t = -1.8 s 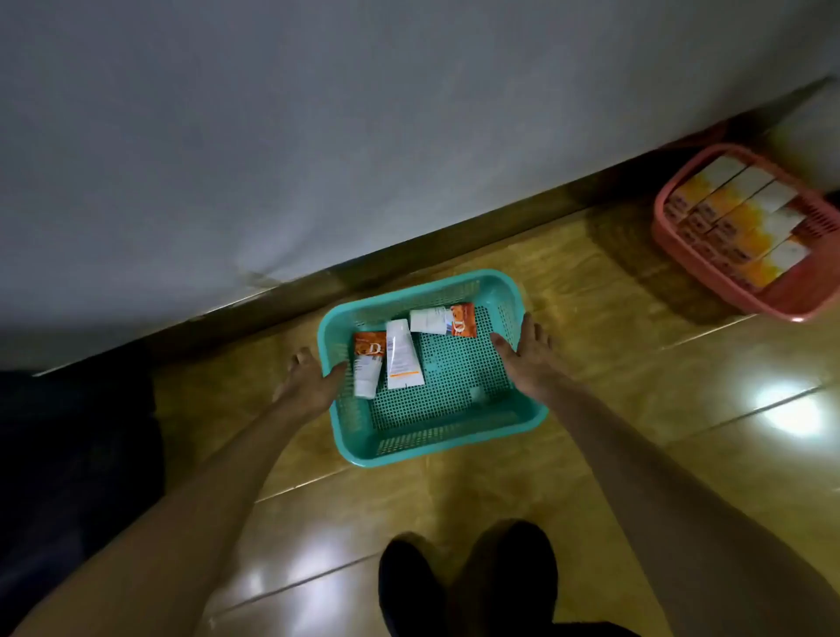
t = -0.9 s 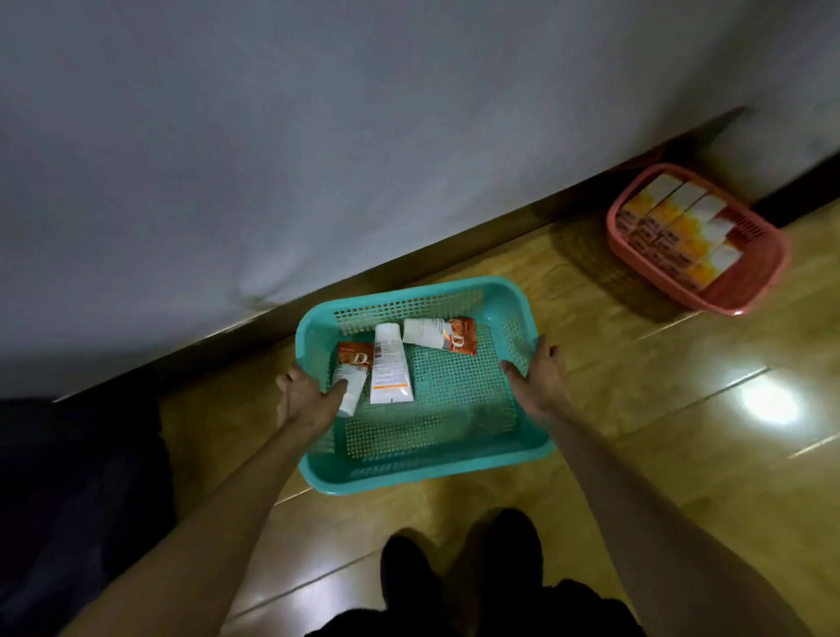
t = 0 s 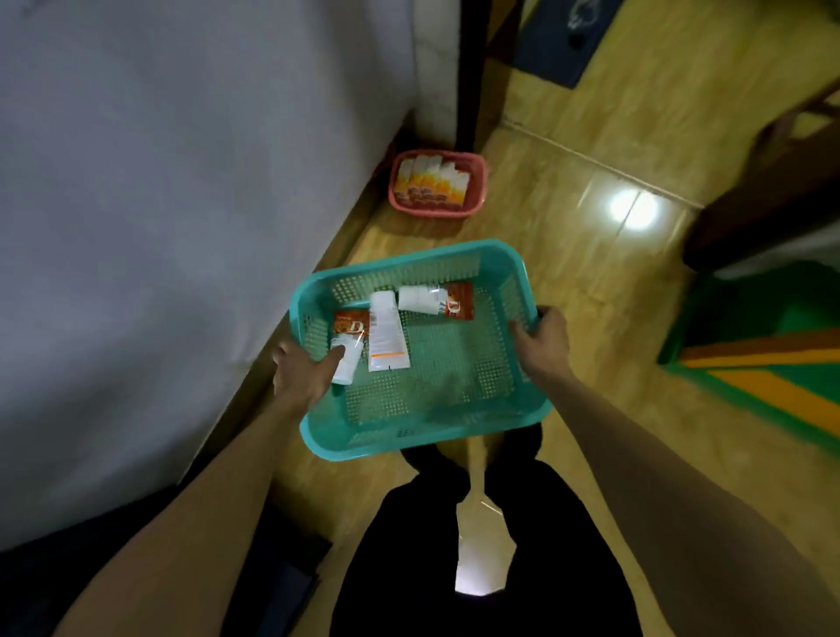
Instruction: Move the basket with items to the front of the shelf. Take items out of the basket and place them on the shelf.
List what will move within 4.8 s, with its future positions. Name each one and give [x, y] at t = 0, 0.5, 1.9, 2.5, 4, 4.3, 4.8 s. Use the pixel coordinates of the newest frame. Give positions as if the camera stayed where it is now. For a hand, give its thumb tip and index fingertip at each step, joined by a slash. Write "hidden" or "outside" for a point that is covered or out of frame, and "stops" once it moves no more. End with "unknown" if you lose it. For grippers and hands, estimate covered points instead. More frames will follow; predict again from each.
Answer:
teal plastic basket: [420, 351] [648, 451] outside outside outside outside outside
orange and white tube: [348, 345] [348, 345] [348, 345] [348, 345] [348, 345] [348, 345] outside
orange and white tube: [437, 301] [437, 301] [437, 301] [437, 301] [437, 301] [437, 301] outside
left hand: [345, 348]/[294, 342] [577, 404]/[513, 366] outside outside outside outside outside
right hand: [510, 317]/[525, 318] [792, 486]/[790, 490] outside outside outside outside outside

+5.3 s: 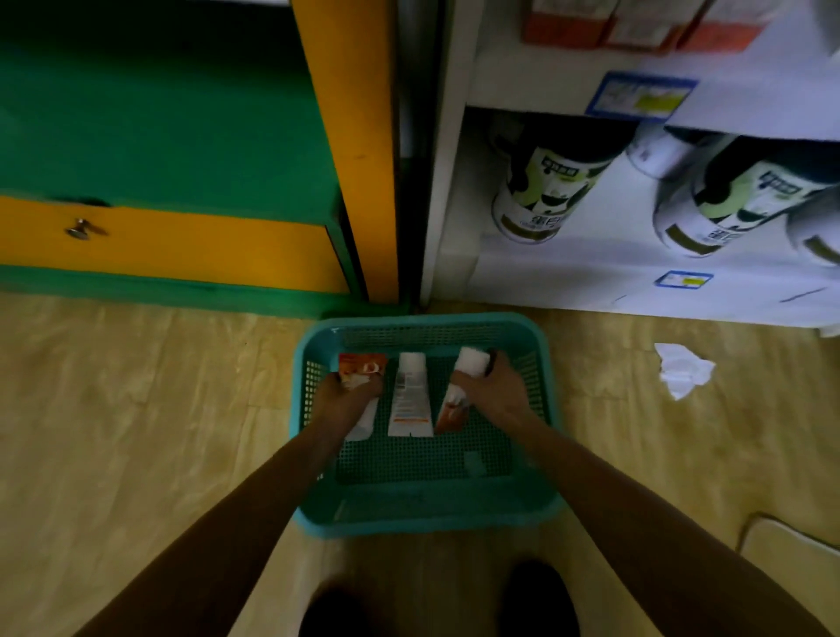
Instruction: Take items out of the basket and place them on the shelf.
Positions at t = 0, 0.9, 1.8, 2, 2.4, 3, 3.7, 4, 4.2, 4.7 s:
orange and white tube: [361, 391] [416, 20] hidden hidden hidden hidden hidden hidden hidden hidden
orange and white tube: [461, 389] [603, 258] hidden hidden hidden hidden hidden hidden hidden hidden

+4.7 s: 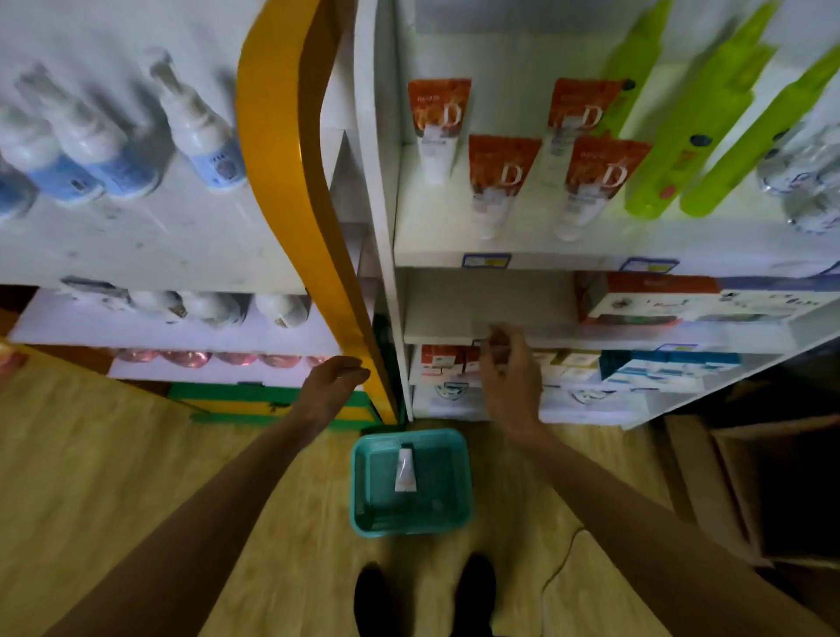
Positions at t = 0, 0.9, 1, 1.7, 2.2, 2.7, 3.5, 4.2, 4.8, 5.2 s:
orange and white tube: [406, 470] [406, 470] [406, 470] [399, 461] [402, 482] [404, 455] [435, 366] [442, 216] [427, 173] [431, 171]
left hand: [374, 371]/[368, 365] [381, 465]/[380, 467] [384, 466]/[385, 469] [385, 449]/[392, 452] [401, 472]/[404, 469] [404, 454]/[403, 446] [422, 378]/[424, 367] [435, 250]/[421, 239] [441, 195]/[427, 193] [440, 178]/[422, 184]
right hand: [484, 343]/[488, 329] [421, 458]/[425, 458] [421, 459]/[424, 460] [412, 444]/[405, 453] [412, 451]/[411, 458] [410, 443]/[410, 438] [444, 359]/[445, 343] [451, 224]/[455, 201] [444, 178]/[452, 160] [470, 176]/[460, 170]

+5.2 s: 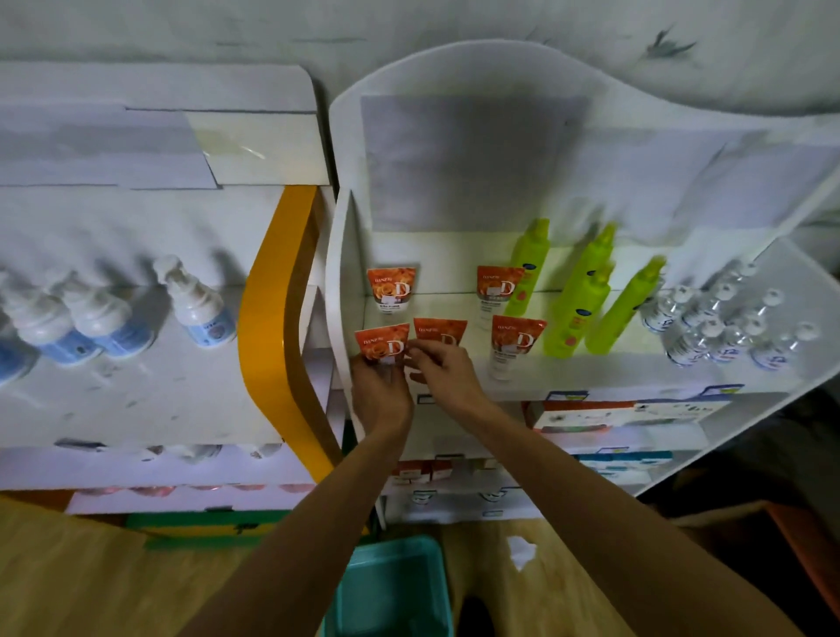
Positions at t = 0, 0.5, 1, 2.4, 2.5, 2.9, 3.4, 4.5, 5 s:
orange and white tube: [440, 338] [438, 347] [450, 343] stops
left hand: [391, 354]/[377, 354] [394, 363]/[378, 344] [407, 362]/[382, 344] [409, 361]/[387, 345] [412, 359]/[388, 345] [409, 363]/[388, 353] [407, 298]/[365, 275] [407, 290]/[397, 267] [408, 290]/[402, 263]
right hand: [413, 354]/[406, 344] [434, 368]/[456, 341] [445, 367]/[454, 342] [506, 374]/[532, 368] [497, 368]/[530, 351] [494, 368]/[510, 351] [539, 324]/[557, 296] [488, 292]/[490, 285] [485, 291]/[488, 282]

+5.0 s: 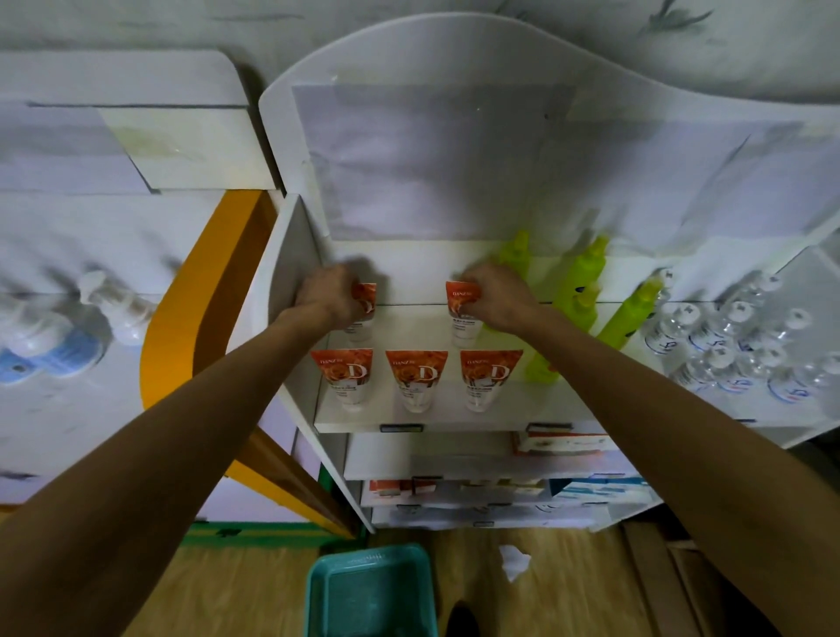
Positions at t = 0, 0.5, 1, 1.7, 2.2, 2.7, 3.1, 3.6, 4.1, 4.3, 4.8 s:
left hand: [368, 309]/[364, 277] [365, 301]/[355, 279] [363, 301]/[350, 304] [369, 299]/[343, 288] [384, 299]/[358, 252] [389, 315]/[373, 264] [375, 312]/[375, 290] [366, 312]/[371, 305] [362, 310]/[367, 295] stops
right hand: [457, 310]/[461, 299] [433, 298]/[439, 270] [375, 312]/[384, 307] [378, 306]/[384, 297] [440, 283]/[452, 247] [453, 317]/[464, 277] [461, 309]/[456, 294] [468, 298]/[462, 294] [473, 300]/[468, 297] stops

